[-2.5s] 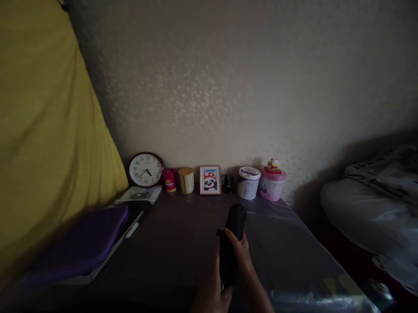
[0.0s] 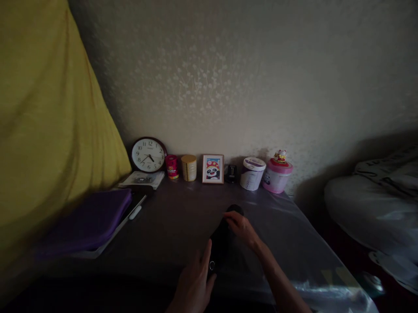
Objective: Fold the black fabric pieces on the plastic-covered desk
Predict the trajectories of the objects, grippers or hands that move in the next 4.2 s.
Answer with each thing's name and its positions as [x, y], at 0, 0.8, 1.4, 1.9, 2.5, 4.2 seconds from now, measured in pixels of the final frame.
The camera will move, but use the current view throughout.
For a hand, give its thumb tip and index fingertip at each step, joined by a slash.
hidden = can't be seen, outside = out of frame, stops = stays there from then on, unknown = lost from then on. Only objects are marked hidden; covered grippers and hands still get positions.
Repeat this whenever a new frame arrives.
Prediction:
black folding umbrella: [223, 237] [225, 233] [225, 233] [217, 231] [220, 222] [228, 230]
left hand: [210, 274]/[210, 241] [210, 268]/[211, 238] [211, 266]/[219, 239] [198, 246]/[191, 226] [206, 240]/[207, 248] [225, 247]/[222, 254]
right hand: [228, 220]/[222, 216] [241, 227]/[233, 227] [259, 239]/[253, 235] stops

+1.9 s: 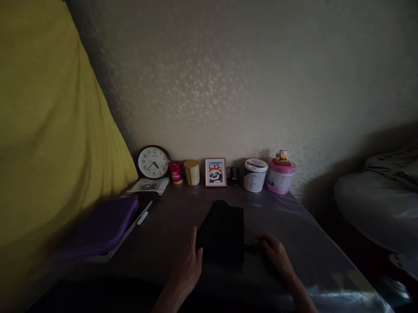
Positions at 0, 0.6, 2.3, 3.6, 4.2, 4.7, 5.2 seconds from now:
black folding umbrella: [220, 234] [222, 225] [230, 233] [242, 243] [245, 246] [245, 244] [245, 241]
left hand: [201, 249]/[194, 230] [208, 243]/[210, 251] [228, 250]/[225, 257] [224, 266]/[220, 242] [224, 271]/[221, 238] [227, 277]/[226, 248] [236, 286]/[232, 242]

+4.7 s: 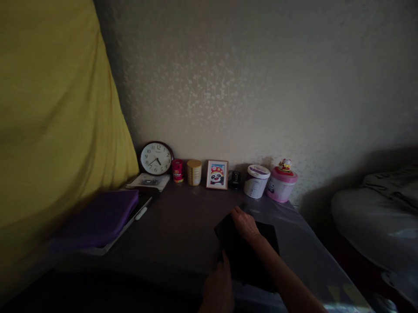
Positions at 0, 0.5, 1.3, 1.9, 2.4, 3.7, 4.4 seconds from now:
left hand: [226, 281]/[225, 251] [234, 291]/[232, 246] [229, 287]/[228, 248] [228, 287]/[224, 253] [230, 281]/[223, 250] unknown
right hand: [235, 215]/[231, 216] [232, 221]/[228, 221] [233, 238]/[227, 235] [239, 213]/[236, 216] [258, 217]/[256, 213] [228, 220]/[229, 215] [224, 226]/[224, 222]

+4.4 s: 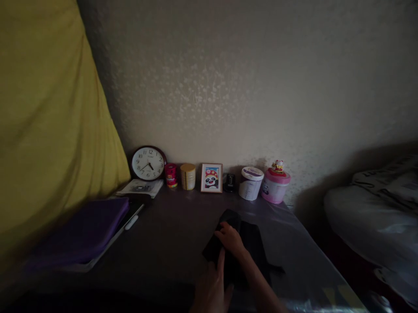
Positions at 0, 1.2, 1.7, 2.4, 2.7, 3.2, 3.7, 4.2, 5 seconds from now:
right hand: [218, 232]/[218, 227] [224, 218]/[220, 219] [208, 242]/[208, 247] [264, 242]/[260, 243] [261, 237]/[258, 245] [244, 218]/[240, 220] [223, 220]/[221, 221] [220, 225]/[217, 230] [226, 241]/[220, 237]

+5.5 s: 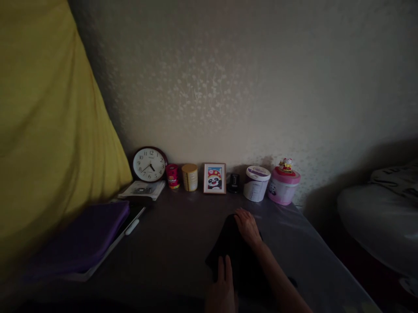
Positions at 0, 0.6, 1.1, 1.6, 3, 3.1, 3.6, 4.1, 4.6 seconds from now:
left hand: [226, 295]/[228, 258] [231, 297]/[227, 257] [228, 296]/[225, 255] [228, 296]/[225, 256] [226, 296]/[225, 260] [227, 296]/[223, 261] [237, 285]/[239, 269] [230, 287]/[231, 256] [223, 279]/[228, 255]
right hand: [235, 218]/[231, 215] [260, 231]/[257, 228] [267, 241]/[261, 242] [262, 234]/[258, 238] [230, 223]/[231, 224] [228, 223]/[229, 225] [227, 226]/[226, 225] [226, 239]/[221, 236] [233, 221]/[228, 218]

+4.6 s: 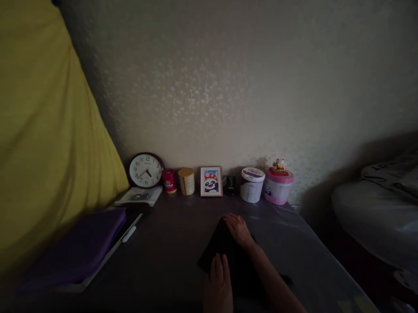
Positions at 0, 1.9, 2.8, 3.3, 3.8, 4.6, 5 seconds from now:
black folding umbrella: [230, 250] [232, 256] [239, 261] [239, 260] [235, 261] [234, 260] [235, 257]
left hand: [220, 281]/[224, 257] [216, 287]/[206, 252] [221, 295]/[214, 256] [220, 296]/[213, 258] [221, 300]/[216, 264] [232, 292]/[231, 265] [229, 295]/[229, 265]
right hand: [229, 223]/[224, 220] [240, 291]/[232, 269] [258, 245]/[256, 246] [257, 242]/[255, 242] [220, 226]/[220, 227] [213, 235]/[211, 244] [219, 245]/[213, 247]

